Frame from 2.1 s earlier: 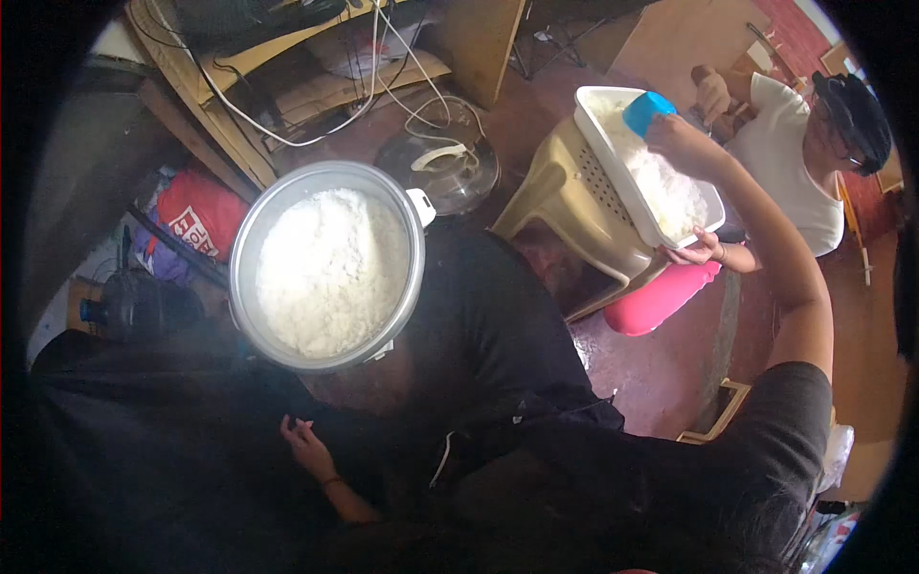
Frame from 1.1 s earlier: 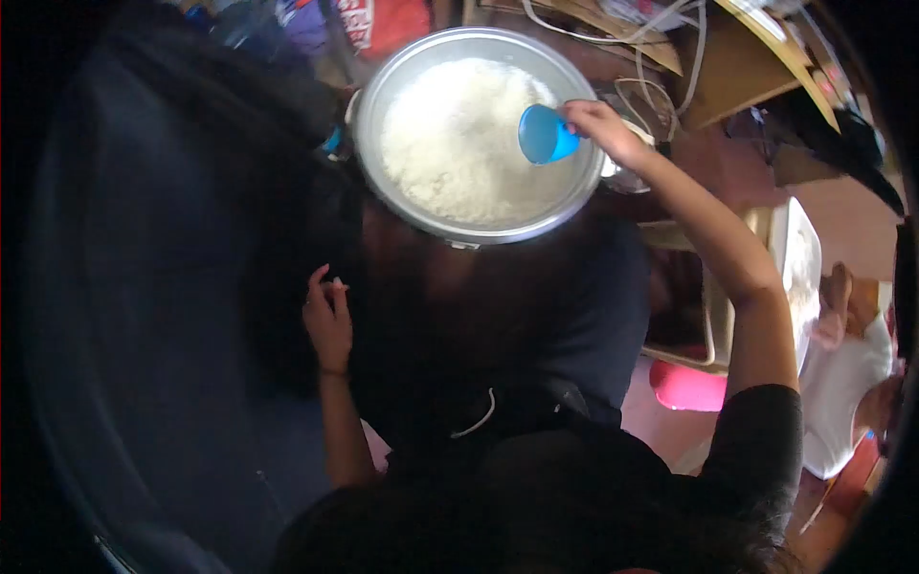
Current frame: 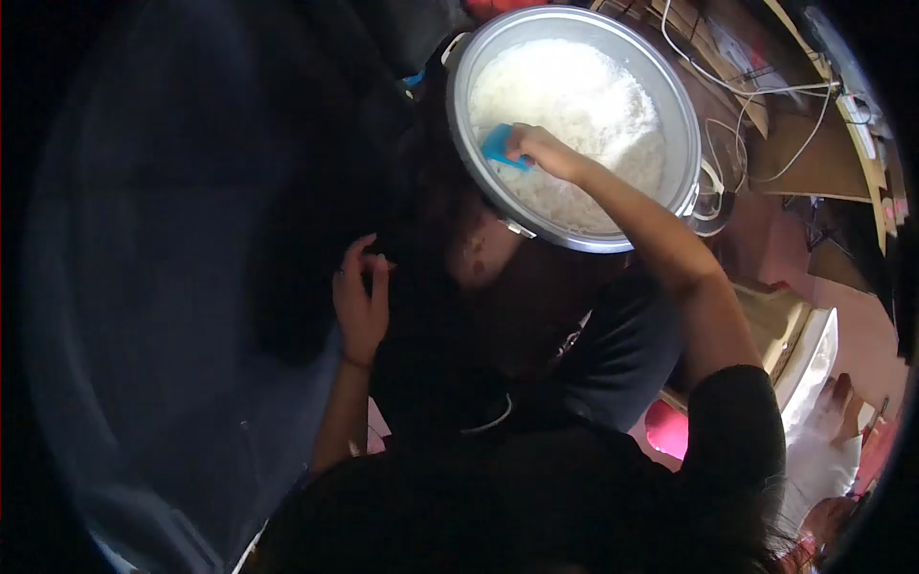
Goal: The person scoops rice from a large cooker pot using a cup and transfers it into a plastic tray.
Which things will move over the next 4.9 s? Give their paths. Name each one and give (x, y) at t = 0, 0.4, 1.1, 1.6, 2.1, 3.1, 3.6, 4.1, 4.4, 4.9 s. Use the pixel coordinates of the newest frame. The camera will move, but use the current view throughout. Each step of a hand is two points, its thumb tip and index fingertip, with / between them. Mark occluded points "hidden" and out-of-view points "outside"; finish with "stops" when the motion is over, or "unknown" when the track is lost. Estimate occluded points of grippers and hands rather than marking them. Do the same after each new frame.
blue plastic cup: (503, 146) (526, 174) (559, 190) (642, 144) (860, 383) (836, 249) (646, 152) (612, 200) (582, 197) (555, 181)
left hand: (382, 260)/(376, 241) (380, 264)/(374, 244) (373, 259)/(365, 240) (388, 239)/(380, 221) (417, 218)/(415, 199) (415, 225)/(407, 205) (368, 275)/(362, 256) (358, 278)/(349, 256) (356, 278)/(346, 255) (363, 274)/(352, 253)
right hand: (514, 147)/(514, 159) (549, 195)/(552, 194) (583, 159)/(592, 177) (689, 163)/(687, 171) (864, 406)/(855, 401) (816, 279)/(823, 273) (623, 176)/(625, 175) (590, 189)/(592, 184) (564, 169)/(565, 173) (540, 152)/(535, 160)

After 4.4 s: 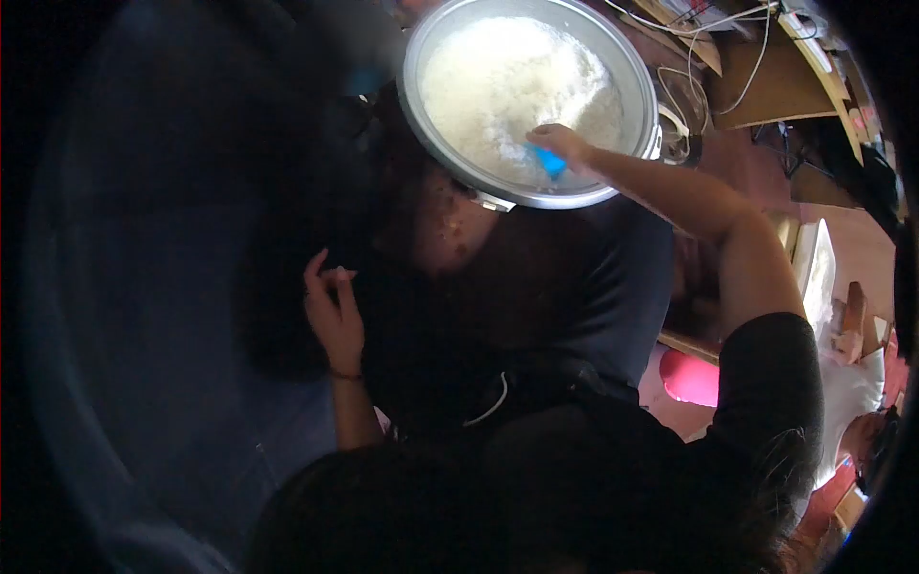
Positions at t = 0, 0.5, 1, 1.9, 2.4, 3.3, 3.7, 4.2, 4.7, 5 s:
blue plastic cup: (547, 159) (516, 147) (495, 143) (627, 63) (854, 295) (855, 304) (889, 290) (688, 79) (530, 141) (521, 150)
left hand: (341, 271)/(327, 252) (346, 265)/(333, 249) (353, 257)/(339, 239) (383, 217)/(371, 198) (398, 200)/(392, 183) (396, 197)/(388, 180) (392, 201)/(383, 183) (377, 222)/(365, 205) (342, 276)/(329, 259) (334, 284)/(321, 266)
right hand: (524, 135)/(527, 140) (497, 122)/(494, 131) (473, 110)/(471, 124) (672, 81)/(671, 91) (868, 315)/(862, 316) (837, 315)/(839, 315) (886, 293)/(885, 301) (682, 107)/(687, 105) (514, 127)/(520, 126) (505, 138)/(509, 145)

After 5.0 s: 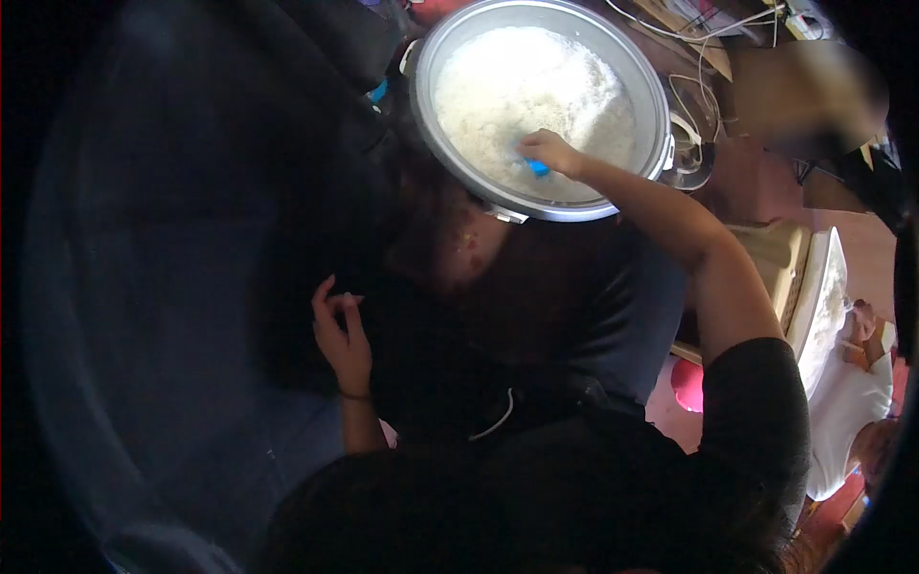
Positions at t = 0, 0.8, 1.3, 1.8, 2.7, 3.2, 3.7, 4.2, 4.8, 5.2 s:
blue plastic cup: (534, 162) (487, 141) (511, 128) (771, 139) (848, 307) (877, 309) (861, 198) (545, 74) (466, 82) (479, 131)
left hand: (347, 296)/(334, 278) (355, 289)/(342, 269) (367, 265)/(355, 245) (393, 234)/(383, 215) (410, 221)/(400, 204) (407, 216)/(400, 197) (401, 229)/(388, 210) (370, 288)/(358, 270) (361, 317)/(348, 298) (371, 301)/(355, 280)
right hand: (518, 150)/(521, 157) (474, 122)/(472, 132) (530, 106)/(541, 117) (793, 167)/(790, 176) (825, 328)/(828, 329) (861, 324)/(862, 325) (892, 231)/(885, 234) (542, 75)/(546, 77) (469, 96)/(466, 98) (484, 131)/(487, 142)

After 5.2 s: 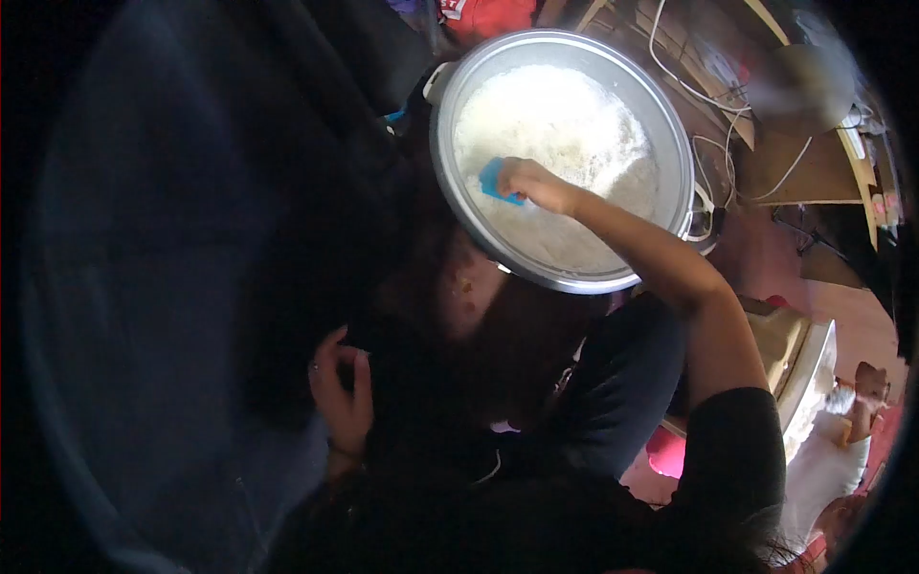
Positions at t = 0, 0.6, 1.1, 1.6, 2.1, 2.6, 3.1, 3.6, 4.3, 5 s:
blue plastic cup: (500, 181) (548, 223) (714, 209) (853, 418) (837, 419) (862, 420) (782, 320) (715, 284) (713, 263) (711, 279)
left hand: (359, 357)/(343, 332) (378, 320)/(362, 294) (402, 291)/(389, 265) (401, 273)/(390, 251) (402, 275)/(393, 253) (402, 272)/(395, 250) (401, 274)/(394, 261) (401, 286)/(392, 274) (409, 282)/(401, 270) (406, 267)/(399, 250)
right hand: (505, 183)/(505, 194) (568, 208)/(566, 221) (740, 236)/(735, 238) (834, 425)/(834, 426) (810, 434)/(810, 440) (842, 433)/(842, 434) (795, 330)/(779, 333) (734, 297)/(730, 303) (736, 287)/(732, 296) (725, 292)/(716, 312)

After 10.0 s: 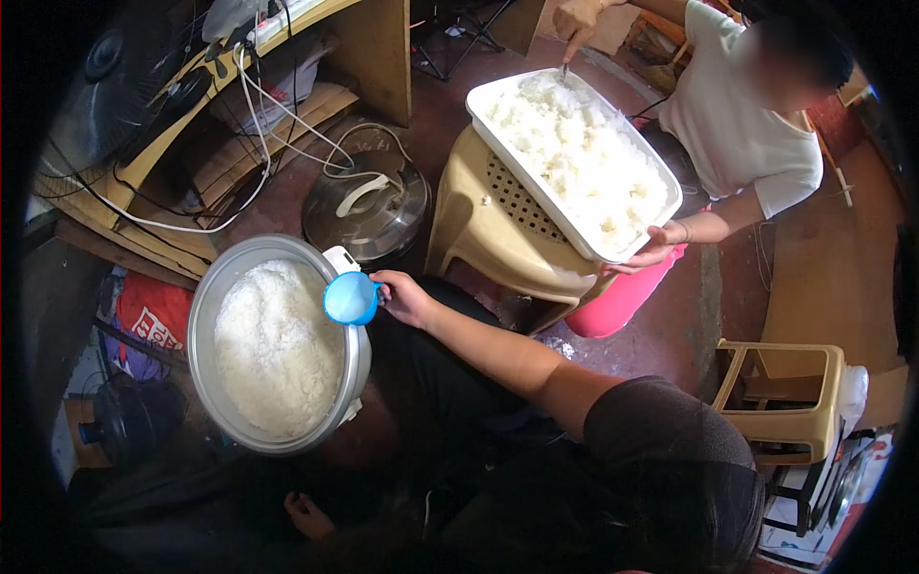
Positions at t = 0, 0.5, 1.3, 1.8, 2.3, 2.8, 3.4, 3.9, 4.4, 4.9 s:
blue plastic cup: (352, 298) (351, 297) (352, 299) (352, 300) (349, 305) (235, 291) (234, 368) (255, 414) (279, 417) (295, 393)
left hand: (300, 496)/(291, 495) (299, 496)/(291, 492) (303, 494)/(295, 487) (300, 493)/(289, 487) (303, 500)/(292, 499) (327, 549)/(315, 547) (342, 569)/(332, 568) (335, 565)/(323, 563) (333, 558)/(319, 557) (323, 548)/(310, 546)
right hand: (373, 274)/(388, 289) (372, 273)/(386, 288) (374, 274)/(388, 289) (373, 276)/(388, 290) (374, 281)/(384, 291) (232, 307)/(241, 302) (243, 381)/(248, 377) (264, 416)/(272, 412) (291, 418)/(298, 408) (292, 393)/(300, 388)

